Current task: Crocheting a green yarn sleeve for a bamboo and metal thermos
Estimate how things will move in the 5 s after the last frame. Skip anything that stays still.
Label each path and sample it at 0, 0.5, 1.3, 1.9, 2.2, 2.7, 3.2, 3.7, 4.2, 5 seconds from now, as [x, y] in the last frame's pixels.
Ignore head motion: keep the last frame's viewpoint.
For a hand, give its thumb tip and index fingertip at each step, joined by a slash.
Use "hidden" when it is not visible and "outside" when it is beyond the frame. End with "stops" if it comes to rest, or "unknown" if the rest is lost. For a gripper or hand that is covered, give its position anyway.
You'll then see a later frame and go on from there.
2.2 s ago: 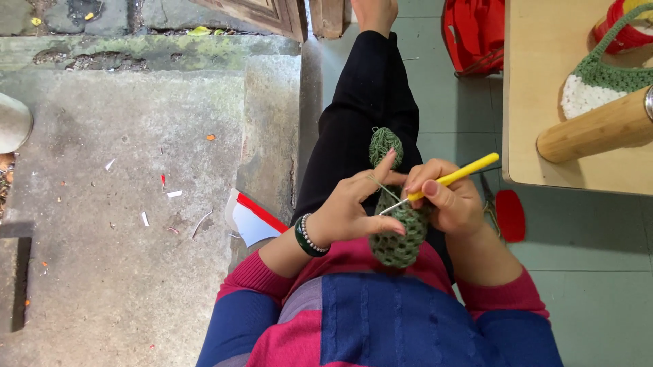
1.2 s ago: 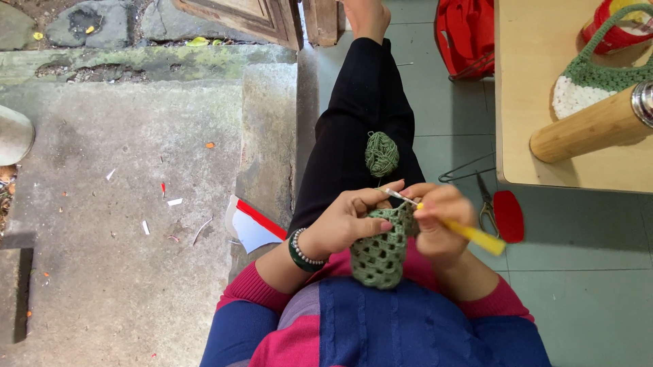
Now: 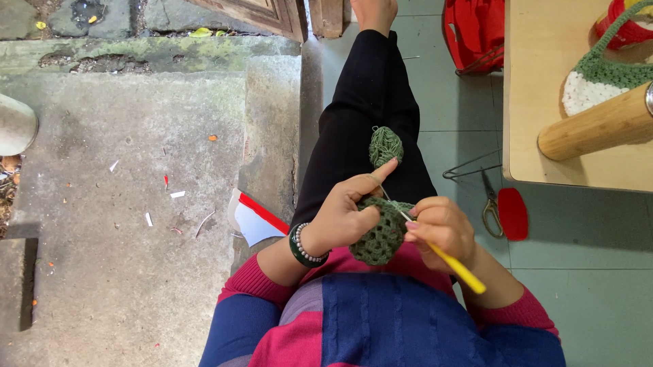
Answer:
yellow-handled crochet hook: [439, 251] [423, 187] [417, 183] [417, 200] [437, 210] [450, 224] [419, 189] [417, 188] [412, 190] [452, 222]
green crocheted sleeve: [380, 232] [383, 222] [379, 214] [379, 206] [376, 227] [365, 242] [378, 213] [372, 221] [384, 185] [368, 239]
left hand: [376, 207]/[395, 156] [382, 199]/[386, 152] [386, 184]/[375, 144] [383, 189]/[367, 147] [383, 205]/[374, 158] [382, 222]/[394, 182] [387, 201]/[375, 151] [388, 200]/[377, 151] [386, 183]/[368, 151] [379, 216]/[389, 172]
right hand: [407, 234]/[407, 227] [423, 182]/[406, 180] [414, 178]/[399, 173] [412, 199]/[399, 188] [421, 216]/[411, 202] [429, 231]/[418, 224] [418, 185]/[403, 182] [412, 183]/[398, 180] [415, 188]/[403, 179] [429, 223]/[422, 217]

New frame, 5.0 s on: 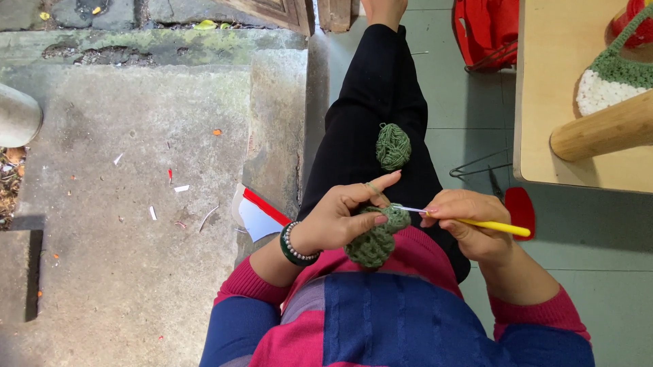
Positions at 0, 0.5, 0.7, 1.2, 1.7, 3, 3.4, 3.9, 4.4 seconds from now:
yellow-handled crochet hook: [461, 221] [444, 199] [451, 206] [462, 195] [412, 237] [424, 186] [442, 195] [472, 207] [459, 224]
green crocheted sleeve: [374, 236] [385, 231] [378, 233] [372, 245] [375, 237] [382, 180] [392, 200] [379, 223] [378, 232]
left hand: [386, 214]/[397, 169] [401, 213]/[398, 154] [399, 218]/[399, 162] [388, 223]/[401, 175] [387, 214]/[396, 169] [389, 178]/[381, 152] [393, 192]/[381, 147] [387, 201]/[384, 151] [392, 202]/[397, 173]
right hand: [437, 222]/[429, 216] [431, 191]/[420, 193] [431, 201]/[424, 202] [435, 202]/[428, 199] [397, 219]/[390, 221] [420, 179]/[408, 173] [438, 194]/[424, 189] [463, 207]/[448, 198] [432, 218]/[425, 211]

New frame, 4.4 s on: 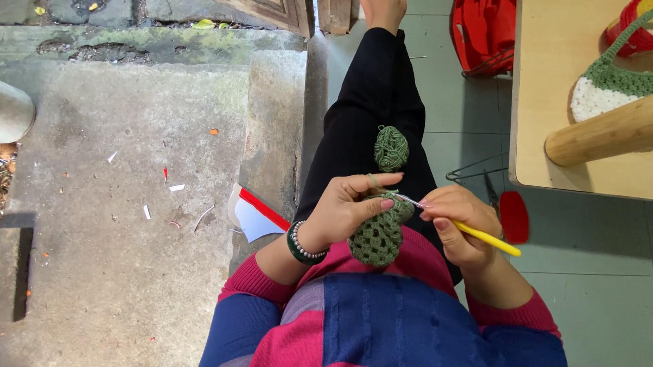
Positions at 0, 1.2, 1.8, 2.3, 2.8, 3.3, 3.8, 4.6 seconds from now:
yellow-handled crochet hook: [459, 225] [439, 219] [438, 206] [417, 226] [434, 204] [445, 222] [461, 205] [421, 239]
green crocheted sleeve: [379, 232] [388, 230] [384, 231] [382, 226] [385, 248] [387, 244] [391, 236] [365, 239]
left hand: [392, 203]/[398, 174] [402, 209]/[385, 149] [402, 207]/[358, 137] [398, 211]/[345, 137] [397, 229]/[363, 147] [396, 233]/[383, 151] [388, 224]/[379, 151] [378, 223]/[393, 157]
right hand: [432, 220]/[426, 213] [425, 207]/[420, 197] [427, 200]/[419, 191] [401, 214]/[401, 206] [426, 203]/[415, 200] [428, 220]/[430, 217] [430, 207]/[431, 202] [399, 235]/[391, 237]

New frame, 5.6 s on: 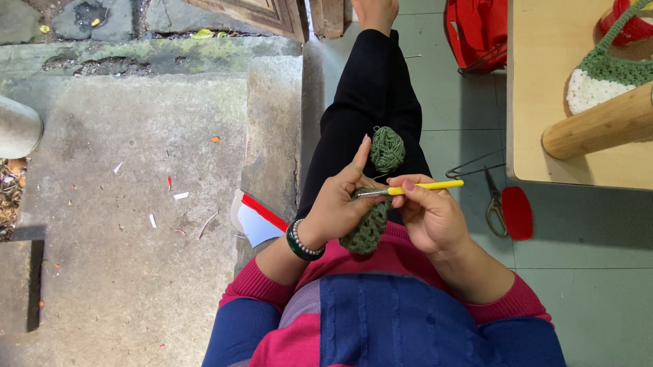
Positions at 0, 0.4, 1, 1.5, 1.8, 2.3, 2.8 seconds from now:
yellow-handled crochet hook: [412, 189] [414, 190] [420, 205] [448, 215] [453, 223] [455, 226] [418, 195]
green crocheted sleeve: [366, 222] [378, 205] [379, 210] [372, 233] [368, 236] [359, 236] [371, 223]
left hand: [381, 195]/[366, 139] [380, 182]/[353, 147] [386, 195]/[338, 140] [385, 208]/[365, 146] [383, 215]/[373, 153] [380, 217]/[391, 164] [390, 211]/[381, 152]
right hand: [407, 180]/[394, 178] [408, 186]/[396, 175] [414, 206]/[405, 197] [429, 219]/[423, 210] [428, 227]/[425, 219] [435, 228]/[423, 226] [423, 187]/[403, 188]

